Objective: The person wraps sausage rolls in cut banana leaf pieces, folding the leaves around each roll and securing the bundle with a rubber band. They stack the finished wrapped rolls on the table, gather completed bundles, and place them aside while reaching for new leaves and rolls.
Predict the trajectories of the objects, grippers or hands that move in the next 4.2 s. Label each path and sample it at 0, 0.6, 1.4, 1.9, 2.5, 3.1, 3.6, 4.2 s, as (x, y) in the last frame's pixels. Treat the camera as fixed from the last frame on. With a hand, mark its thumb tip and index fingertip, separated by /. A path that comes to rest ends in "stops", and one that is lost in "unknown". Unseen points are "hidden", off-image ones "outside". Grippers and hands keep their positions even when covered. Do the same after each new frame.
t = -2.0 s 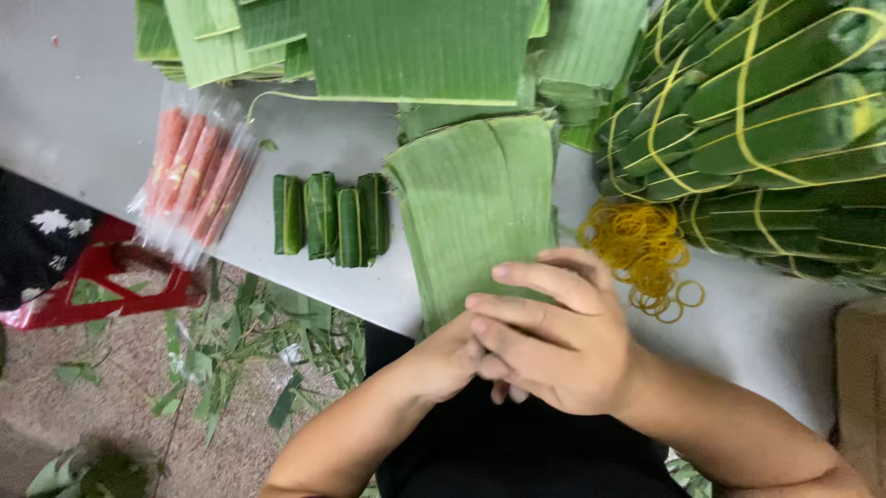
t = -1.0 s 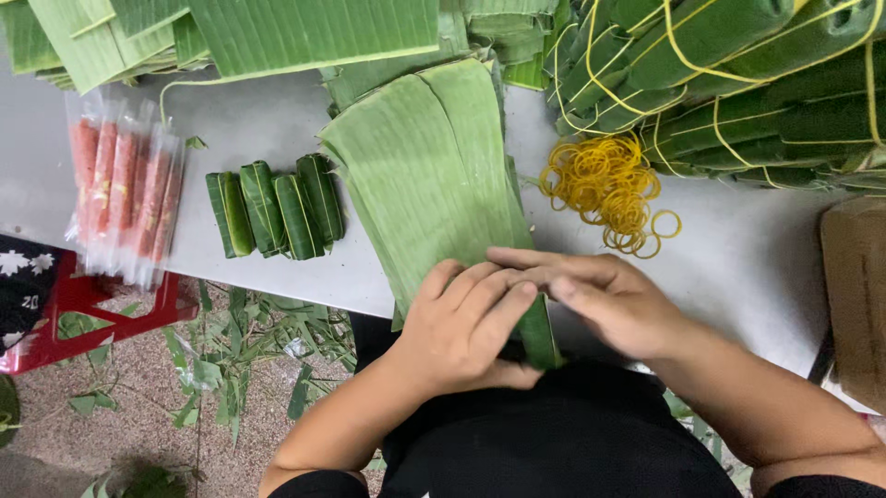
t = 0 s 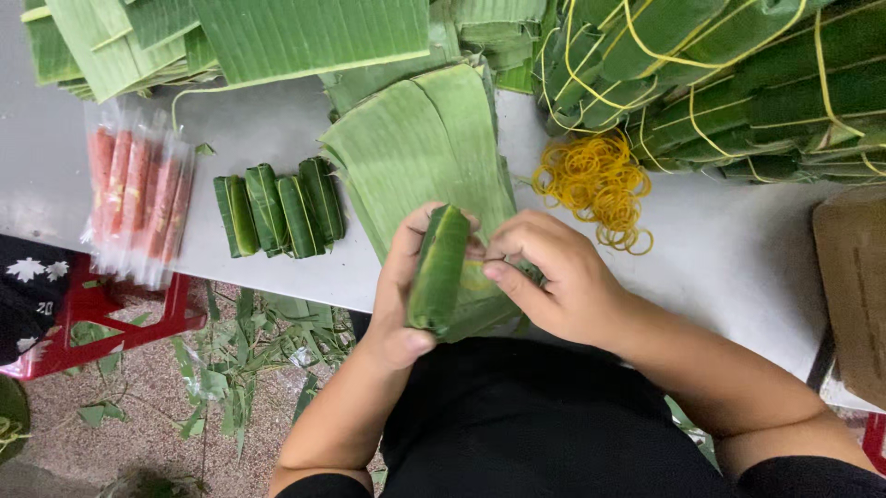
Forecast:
banana leaf wrapped roll: (439, 270) (458, 266) (459, 333) (489, 294) (378, 259) (468, 298) (477, 363) (245, 203)
yellow rubber band: hidden hidden (478, 258) (500, 302) (400, 305) (489, 284) (469, 350) hidden
left hand: (433, 336)/(446, 209) (483, 318)/(428, 212) (474, 337)/(408, 375) (502, 348)/(463, 225) (421, 297)/(331, 201) (483, 338)/(430, 238) (449, 413)/(461, 294) (259, 246)/(204, 183)
right hand: (493, 274)/(503, 263) (504, 326)/(502, 319) (493, 271)/(461, 227) (502, 306)/(473, 260) (441, 322)/(434, 287) (493, 258)/(481, 263) (494, 296)/(477, 301) (479, 237)/(477, 212)

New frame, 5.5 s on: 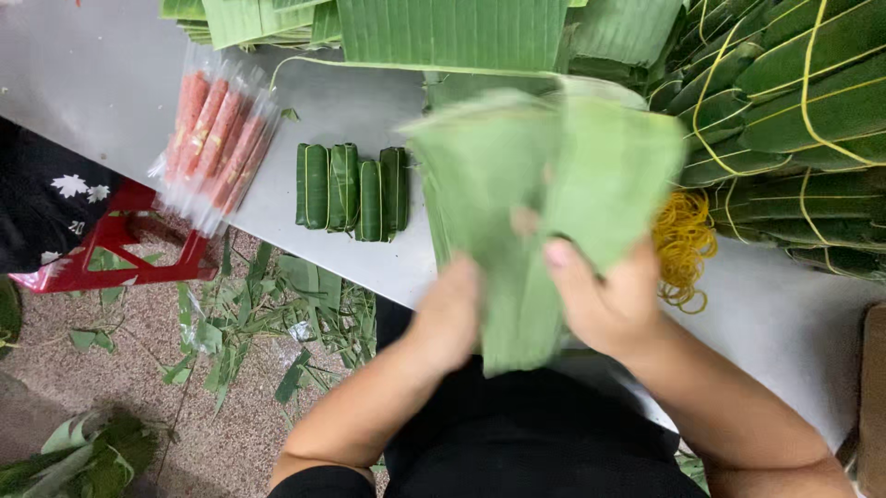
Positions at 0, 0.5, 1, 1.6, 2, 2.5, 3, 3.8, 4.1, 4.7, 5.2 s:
pale banana leaf piece: (554, 208) (511, 298) (543, 296) (513, 200) (514, 209) (515, 214) (513, 211) (510, 181) (501, 210) (513, 217) hidden
banana leaf wrapper: hidden (518, 153) (518, 153) (518, 153) (518, 153) (518, 153) (518, 153) (518, 153) (524, 171) (517, 174) (508, 173)
pink sausage in plastic: hidden hidden hidden hidden (273, 143) (508, 247) (516, 238) hidden hidden hidden hidden
left hand: (474, 251)/(493, 230) (484, 250)/(528, 261) (538, 321)/(533, 303) (322, 197)/(323, 186) (281, 149)/(267, 148) (458, 234)/(479, 253) (497, 283)/(503, 242) (506, 206)/(500, 182) (506, 285)/(509, 259) (502, 225)/(501, 205) (503, 197)/(505, 177)
right hand: (555, 259)/(557, 220) (525, 389)/(503, 326) (557, 305)/(564, 276) (521, 254)/(493, 230) (498, 281)/(494, 238) (560, 249)/(557, 272) (538, 273)/(538, 240) (528, 210)/(520, 187) (527, 230)/(519, 202) (520, 246)/(519, 209) (515, 214)/(516, 182)

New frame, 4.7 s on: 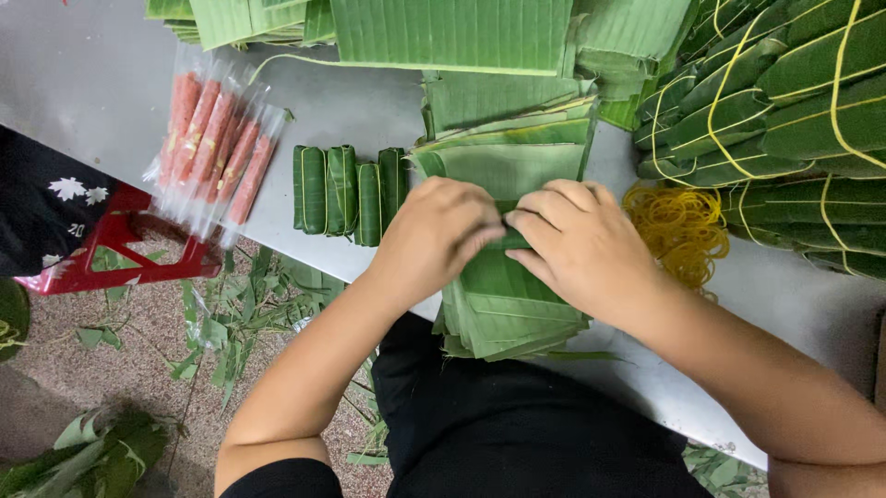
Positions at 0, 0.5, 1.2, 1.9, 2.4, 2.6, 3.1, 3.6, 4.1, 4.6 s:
banana leaf wrapper: (509, 194) (503, 192) (500, 168) (510, 267) (502, 295) (524, 356) (537, 342) (546, 337) (537, 327) (528, 327)
left hand: (497, 240)/(494, 219) (497, 209)/(499, 187) (493, 196)/(493, 137) (501, 304)/(504, 246) (524, 355)/(491, 246) (527, 368)/(526, 278) (517, 337)/(555, 311) (503, 348)/(552, 295) (546, 367)/(526, 273) (516, 404)/(532, 255)
right hand: (516, 261)/(515, 222) (511, 228)/(511, 193) (516, 199)/(515, 148) (521, 331)/(501, 275) (525, 376)/(500, 289) (520, 381)/(504, 323) (513, 374)/(512, 333) (568, 313)/(544, 297) (627, 255)/(632, 234) (567, 308)/(575, 295)

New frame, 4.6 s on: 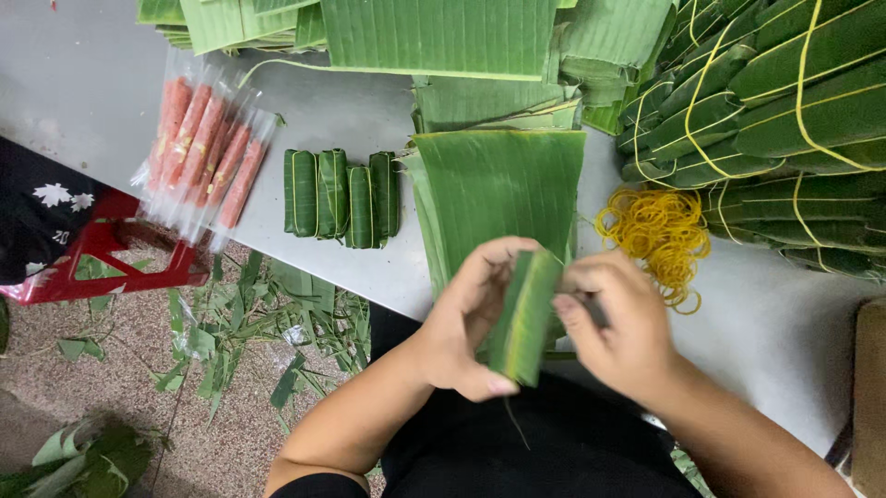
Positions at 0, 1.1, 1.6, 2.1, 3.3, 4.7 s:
banana leaf wrapper: (523, 317) (480, 248) (534, 335) (480, 279) (491, 383) (332, 219)
yellow rubber band: hidden (517, 297) (547, 276) hidden (501, 377) hidden
dark green banana leaf piece: (501, 196) (501, 196) (501, 196) (501, 196) (501, 196) (422, 230)
left hand: (513, 389)/(526, 248) (524, 305)/(441, 193) (521, 386)/(518, 268) (473, 310)/(503, 233) (466, 434)/(508, 312) (370, 222)/(415, 193)
right hand: (560, 300)/(568, 287) (500, 323)/(509, 311) (580, 293)/(553, 299) (504, 359)/(517, 334) (529, 314)/(518, 322) (455, 235)/(459, 213)

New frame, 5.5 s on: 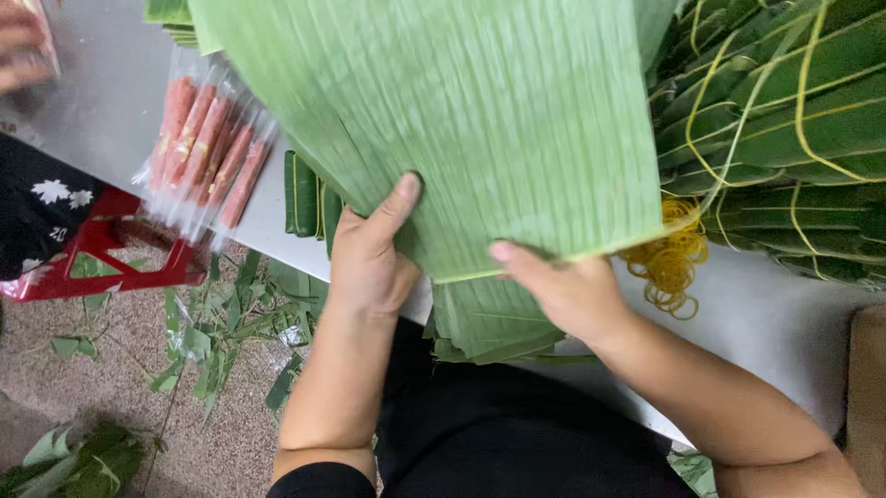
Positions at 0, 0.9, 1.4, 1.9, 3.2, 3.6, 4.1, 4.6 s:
large banana leaf sheet: (464, 118) (415, 165) (153, 176) (506, 206) (554, 239) (535, 215) (534, 208) (511, 197)
thin leaf rib strip: (685, 214) (638, 345) (675, 374) (426, 465) hidden hidden hidden hidden
left hand: (405, 182)/(402, 148) (367, 236)/(376, 211) (82, 213)/(111, 175) (462, 233)/(435, 206) (522, 318)/(551, 291) (508, 275)/(523, 270) (517, 355)/(508, 305) (364, 247)/(346, 238)
right hand: (510, 242)/(509, 212) (527, 312)/(526, 293) (706, 370)/(697, 381) (400, 476)/(383, 447) (598, 256)/(585, 210) (548, 405)/(505, 352) (548, 302)/(537, 289) (513, 304)/(478, 275)

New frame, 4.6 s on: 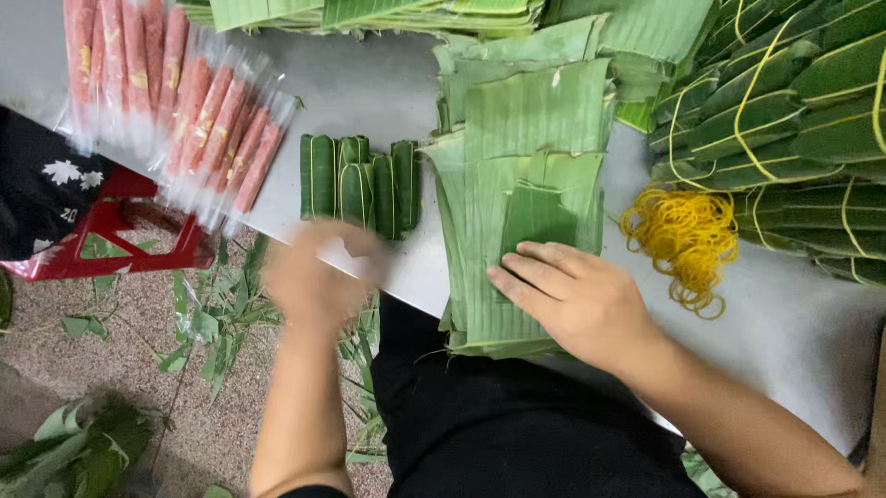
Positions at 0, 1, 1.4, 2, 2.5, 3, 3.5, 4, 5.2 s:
large banana leaf sheet: (533, 187) (533, 187) (533, 187) (531, 188) (545, 199) (547, 199) (534, 187) (533, 175) (513, 264)
pink sausage in plastic: (257, 167) (531, 273) (537, 263) hidden hidden hidden hidden hidden hidden
left hand: (378, 236)/(359, 227) (490, 272)/(482, 281) (515, 315)/(520, 269) (522, 246)/(516, 220) (506, 341)/(514, 315) (500, 331)/(519, 300) (519, 294)/(518, 265) (524, 262)/(523, 233) (532, 276)/(528, 223)
right hand: (531, 299)/(496, 268) (566, 277)/(586, 288) (552, 317)/(551, 268) (559, 258)/(545, 229) (554, 298)/(539, 267) (546, 333)/(536, 277) (540, 299)/(539, 260) (542, 253)/(539, 219) (551, 247)/(533, 191)

